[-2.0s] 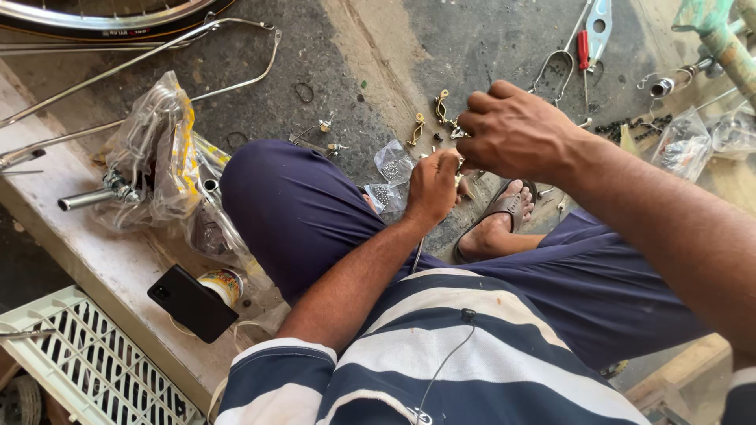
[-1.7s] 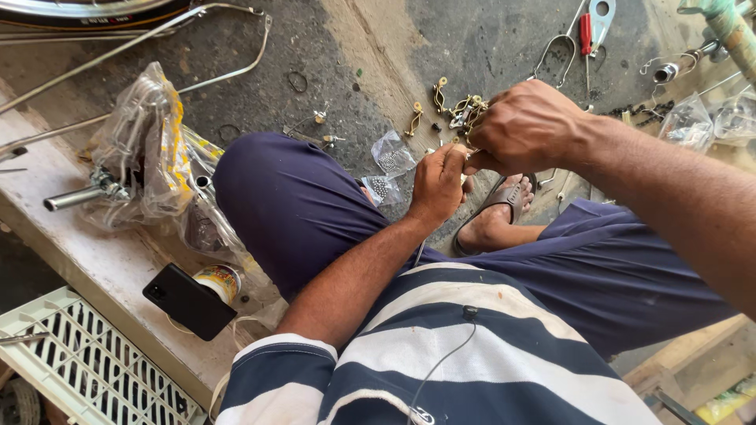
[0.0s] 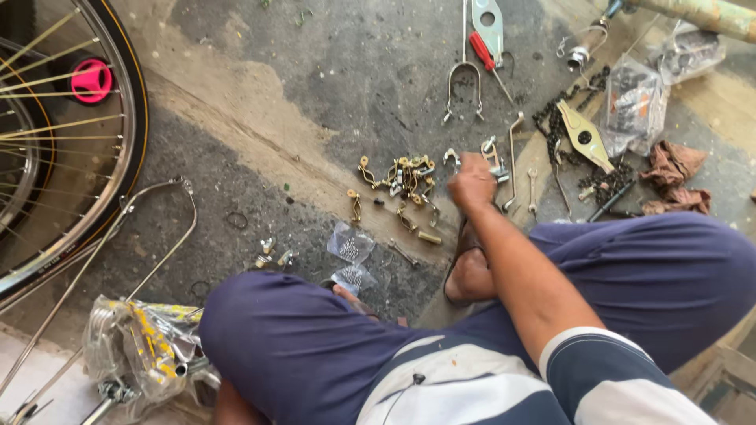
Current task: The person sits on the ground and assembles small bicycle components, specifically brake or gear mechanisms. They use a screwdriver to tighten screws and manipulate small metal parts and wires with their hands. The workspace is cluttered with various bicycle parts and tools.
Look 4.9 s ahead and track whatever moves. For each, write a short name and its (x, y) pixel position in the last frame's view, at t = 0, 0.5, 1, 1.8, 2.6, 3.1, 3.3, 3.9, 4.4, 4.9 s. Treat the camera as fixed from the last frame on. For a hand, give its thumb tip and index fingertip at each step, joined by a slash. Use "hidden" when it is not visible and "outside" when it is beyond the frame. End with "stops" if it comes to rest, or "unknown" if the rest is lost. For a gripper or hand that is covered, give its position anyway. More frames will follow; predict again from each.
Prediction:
brake stirrup with long steel rod: (464, 65) (464, 65) (449, 63) (358, 236) (361, 290) (354, 278) (353, 273) (356, 271) (352, 270) (372, 275)
brake pad in metal holder: (467, 151) (476, 126) (475, 89) (453, 192) (377, 275) (377, 265) (377, 262) (376, 265) (377, 269) (399, 246)
left hand: (276, 275)/(264, 265) (274, 272)/(266, 268) (156, 331)/(148, 332) (359, 298)/(359, 265) (364, 269)/(367, 264) (371, 264)/(367, 262) (375, 264)/(369, 264) (377, 265)/(369, 263) (371, 264)/(363, 260) (385, 278)/(383, 266)
right hand: (458, 176)/(457, 164) (470, 129)/(484, 125) (478, 89)/(481, 88) (444, 215)/(442, 206) (381, 285)/(369, 285) (386, 268)/(379, 262) (385, 271)/(380, 260) (386, 272)/(379, 263) (390, 266)/(385, 264) (409, 234)/(397, 235)

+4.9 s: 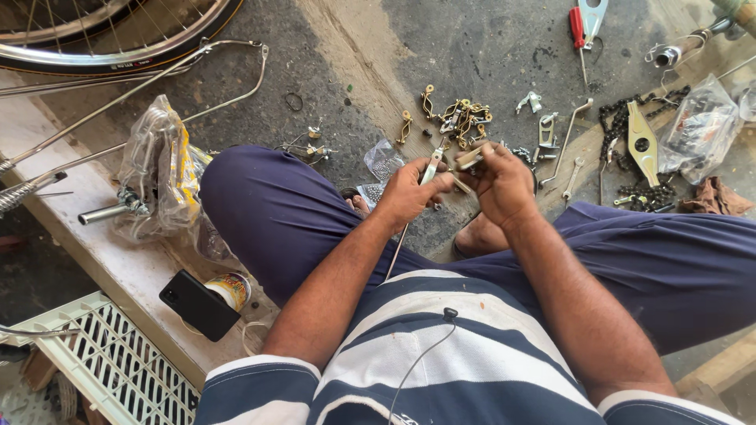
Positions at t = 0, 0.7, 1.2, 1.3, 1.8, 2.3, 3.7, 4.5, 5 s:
brake stirrup with long steel rod: (428, 179) (434, 187) (438, 189) (438, 189) (434, 187) (436, 189) (440, 185) stops
brake pad in metal holder: (469, 158) (456, 163) (453, 165) (454, 164) (443, 161) stops
right hand: (485, 147)/(471, 147) (463, 165)/(447, 159) (467, 158)/(452, 155) (467, 155)/(454, 153) (484, 163)/(476, 148) (468, 167)/(462, 159) (461, 165)/(457, 156) (457, 169)/(454, 165) (462, 175)/(458, 168)

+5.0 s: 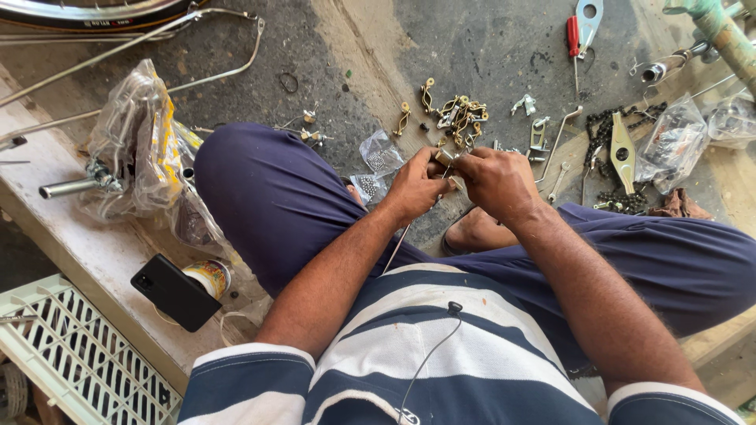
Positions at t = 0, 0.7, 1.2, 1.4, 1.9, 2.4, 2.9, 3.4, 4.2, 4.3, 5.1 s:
brake stirrup with long steel rod: (439, 183) (430, 185) (433, 186) (434, 189) (436, 187) (404, 169) (404, 149) (417, 153) (418, 152) (416, 150) (431, 151)
small steel spanner: hidden hidden hidden hidden hidden (438, 171) (439, 146) (441, 121) (445, 126) stops
brake pad in metal holder: (445, 157) (444, 151) (446, 153) (447, 154) (441, 162) (411, 129) (409, 120) (425, 129) (425, 133) (426, 133) (436, 135)
left hand: (452, 184)/(448, 159) (448, 172)/(451, 152) (457, 175)/(454, 156) (459, 177)/(456, 158) (448, 181)/(447, 154) (412, 136)/(412, 123) (385, 103)/(418, 115) (401, 107)/(431, 131) (406, 115)/(428, 134) (411, 114)/(432, 135) (423, 121)/(442, 142)
right hand: (461, 172)/(457, 165) (451, 163)/(470, 170) (461, 158)/(472, 166) (460, 153)/(469, 168) (463, 167)/(471, 161) (436, 150)/(441, 155) (423, 190)/(424, 180) (454, 114)/(438, 113) (468, 118)/(449, 113) (468, 111)/(440, 104) (449, 135)/(463, 120)

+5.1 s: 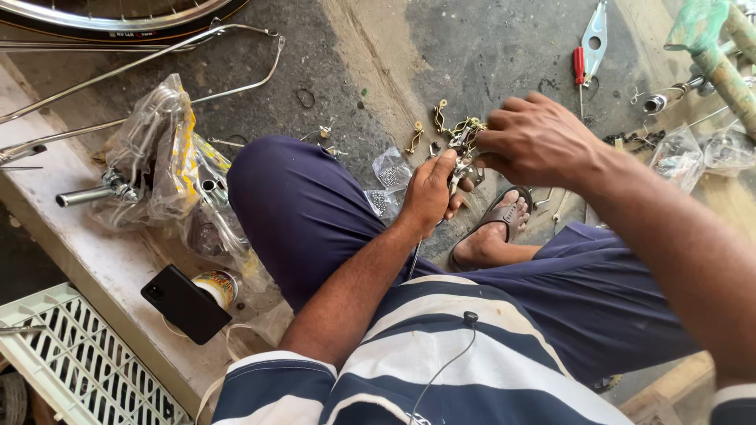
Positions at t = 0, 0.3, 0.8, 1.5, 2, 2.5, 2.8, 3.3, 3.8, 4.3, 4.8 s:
brake stirrup with long steel rod: (455, 179) (451, 180) (453, 183) (455, 185) (459, 188) (462, 190) (463, 185) (464, 187) (466, 197) (450, 204) (442, 208)
small steel spanner: (476, 158) (478, 166) (468, 159) (482, 169) (468, 193) (473, 166) (477, 170) (484, 176) (483, 189) (523, 170) (480, 177)
brake pad in metal holder: (461, 165) (458, 168) (458, 169) (462, 174) (462, 179) (470, 179) (470, 179) (470, 179) (470, 190) (465, 182) (459, 177)
left hand: (450, 152)/(466, 172) (443, 152)/(463, 167) (447, 155)/(465, 171) (448, 158)/(470, 173) (450, 157)/(464, 177) (458, 162)/(472, 181) (457, 163)/(469, 180) (458, 164)/(472, 183) (461, 170)/(471, 189) (452, 154)/(467, 180) (446, 154)/(446, 159)
right hand: (476, 167)/(488, 153) (470, 172)/(478, 169) (473, 174)/(486, 158) (479, 178)/(493, 169) (488, 189)/(482, 180) (478, 174)/(490, 156) (480, 175)/(502, 169) (481, 191)/(502, 176) (476, 194)/(494, 193) (505, 165)/(503, 186) (454, 167)/(442, 176)

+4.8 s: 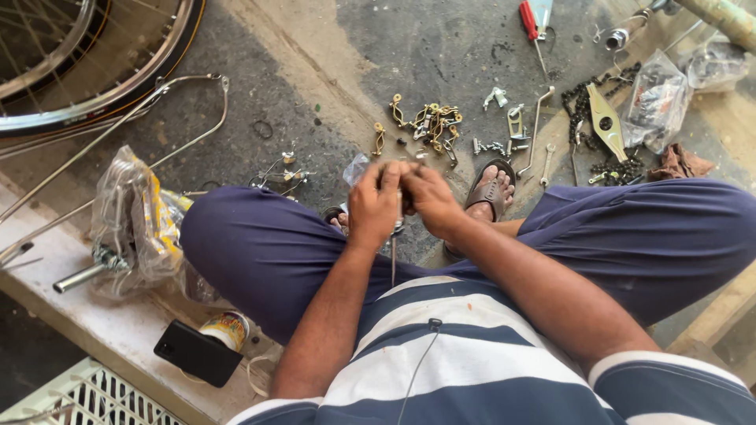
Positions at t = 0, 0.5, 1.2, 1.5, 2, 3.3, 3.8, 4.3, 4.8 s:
small steel spanner: (440, 167) (421, 173) hidden hidden hidden hidden hidden hidden hidden
brake pad in metal holder: hidden hidden (434, 188) (424, 159) (419, 186) (418, 173) stops
left hand: (386, 163)/(390, 165) (387, 168)/(397, 160) (392, 167)/(384, 153) (404, 167)/(394, 159) (408, 170)/(415, 169) (419, 183)/(417, 173) (418, 183)/(416, 172) (419, 184)/(416, 172) (417, 179)/(414, 166)
right hand: (401, 171)/(393, 181) (419, 179)/(426, 191) (442, 185)/(445, 189) (429, 168)/(433, 171) (431, 182)/(425, 169) (432, 175)/(425, 178) (435, 179)/(430, 175) (432, 175)/(426, 178) (427, 187)/(417, 184)

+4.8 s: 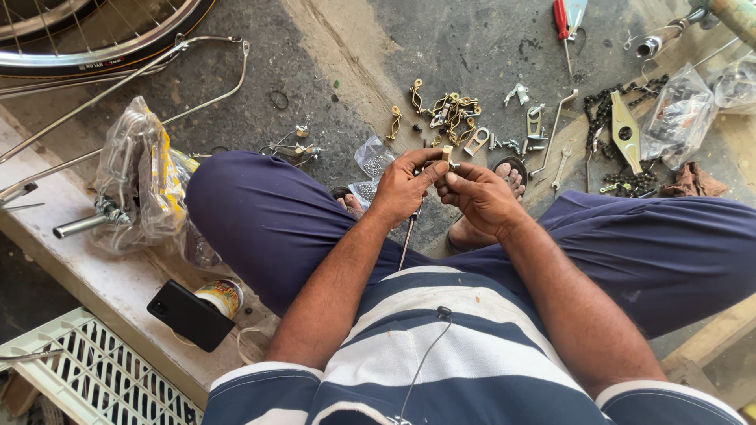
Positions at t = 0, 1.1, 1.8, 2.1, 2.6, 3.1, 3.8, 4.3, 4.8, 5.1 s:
brake stirrup with long steel rod: (418, 201) (428, 200) (428, 199) (427, 197) (429, 194) (430, 196) stops
brake pad in metal holder: (446, 156) (431, 167) (434, 161) (429, 159) (429, 161) (434, 160) (431, 159) (437, 159) (434, 163) (433, 165)
left hand: (445, 164)/(442, 152) (436, 182)/(420, 144) (438, 184)/(431, 159) (439, 182)/(430, 158) (441, 184)/(429, 154) (440, 184)/(429, 153) (442, 184)/(433, 153) (442, 183)/(435, 156) (443, 185)/(433, 157) (443, 189)/(437, 160)
right hand: (452, 174)/(442, 171) (451, 168)/(447, 167) (476, 161)/(469, 154) (458, 170)/(452, 162) (443, 164)/(440, 158) (456, 158)/(455, 155) (447, 167)/(436, 159) (428, 168)/(456, 166) (451, 174)/(462, 178) (438, 161)/(458, 167)

